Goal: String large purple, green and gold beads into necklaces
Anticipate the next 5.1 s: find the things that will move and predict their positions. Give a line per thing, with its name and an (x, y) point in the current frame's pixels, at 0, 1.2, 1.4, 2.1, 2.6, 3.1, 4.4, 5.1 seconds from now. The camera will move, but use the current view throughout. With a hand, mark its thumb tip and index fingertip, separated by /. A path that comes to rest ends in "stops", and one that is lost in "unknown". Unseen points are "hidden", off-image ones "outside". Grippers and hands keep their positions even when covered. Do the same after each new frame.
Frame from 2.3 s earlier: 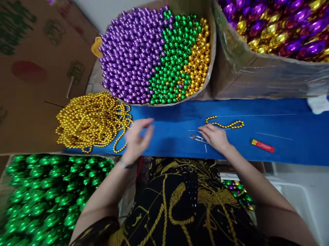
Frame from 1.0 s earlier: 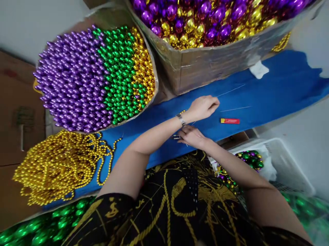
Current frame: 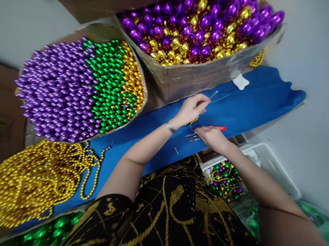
long beading needle: (220, 99) (136, 148) (138, 146) (138, 149) (140, 147) (149, 146) (146, 150) (156, 130)
short gold bead strand on thread: (192, 122) (192, 122) (191, 121) (189, 121) (190, 121) (190, 121) (212, 103) (212, 102)
left hand: (210, 104)/(209, 105) (133, 147)/(138, 150) (134, 149)/(142, 148) (137, 153)/(144, 150) (140, 153)/(147, 148) (145, 151)/(151, 147) (145, 155)/(150, 155) (127, 100)/(133, 102)
right hand: (198, 133)/(195, 134) (143, 150)/(140, 145) (143, 147)/(141, 147) (140, 151)/(136, 153) (140, 151)/(137, 151) (145, 138)/(148, 140) (155, 147)/(141, 151) (169, 135)/(163, 134)

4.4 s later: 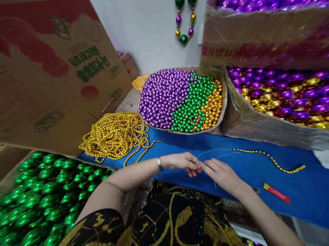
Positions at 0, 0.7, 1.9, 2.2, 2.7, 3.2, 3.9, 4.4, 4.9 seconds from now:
long beading needle: (199, 164) (213, 152) (229, 147) (244, 146) (256, 148) (254, 147) (239, 139) (232, 140) (228, 144)
short gold bead strand on thread: (270, 158) (272, 155) (283, 154) (289, 154) (291, 155) (291, 153) (287, 155) (281, 153) (276, 152)
small green bead: hidden hidden (233, 138) (247, 156) (259, 159) (256, 158) (245, 152) (238, 153) (233, 151)
large gold bead: hidden hidden hidden hidden hidden hidden (232, 118) (226, 120) (225, 133)
left hand: (202, 169)/(203, 171) (201, 117)/(202, 120) (231, 135)/(231, 126) (283, 102)/(283, 101) (299, 101)/(312, 98) (276, 109)/(285, 105) (231, 113)/(238, 112) (226, 115)/(230, 116) (228, 137)/(229, 129)
right hand: (209, 167)/(196, 162) (225, 165)/(220, 160) (231, 158)/(228, 154) (250, 162)/(245, 160) (262, 166)/(257, 164) (261, 165)/(255, 163) (248, 161)/(245, 158) (243, 160)/(239, 158) (237, 158)/(235, 155)

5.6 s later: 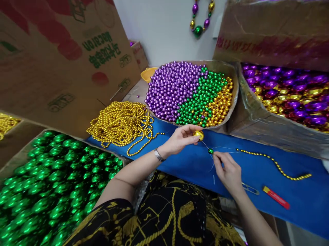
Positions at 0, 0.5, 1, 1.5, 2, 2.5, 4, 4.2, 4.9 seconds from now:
long beading needle: (206, 145) (192, 151) (190, 154) (183, 153) (176, 152) (170, 151) (223, 141) stops
short gold bead strand on thread: (273, 161) (264, 168) (263, 169) (224, 155) (223, 154) (236, 155) (279, 157) (281, 158) (282, 160)
small green bead: (211, 151) (198, 156) (195, 158) (190, 159) (186, 160) (181, 161) (227, 156) stops
large gold bead: (198, 135) (180, 145) (179, 149) (195, 153) (183, 156) (177, 157) (225, 149) stops
large green bead: hidden hidden hidden hidden hidden (142, 145) (185, 149) stops
left hand: (201, 138)/(203, 130) (181, 149)/(184, 138) (180, 154)/(183, 142) (117, 152)/(117, 151) (117, 164)/(113, 159) (139, 145)/(145, 137) (204, 117)/(204, 117) (208, 113)/(209, 115) (210, 113)/(211, 116)
right hand: (214, 157)/(212, 155) (202, 162)/(199, 159) (198, 164)/(194, 161) (194, 163)/(194, 161) (187, 165)/(186, 162) (185, 166)/(182, 164) (229, 161)/(227, 160) stops

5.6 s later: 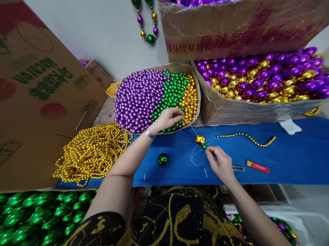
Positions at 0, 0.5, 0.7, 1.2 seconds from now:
long beading needle: (195, 133) (193, 134) (192, 134) (196, 144)
large gold bead: (200, 140) (198, 140) (197, 141) (200, 152)
small purple bead: hidden (185, 124) (185, 126) (199, 151)
left hand: (182, 118)/(184, 118) (185, 124)/(185, 122) (186, 127)/(186, 123) (194, 139)/(193, 139)
right hand: (208, 151)/(205, 151) (207, 153)/(204, 152) (207, 153)/(204, 152) (202, 150)/(200, 142)

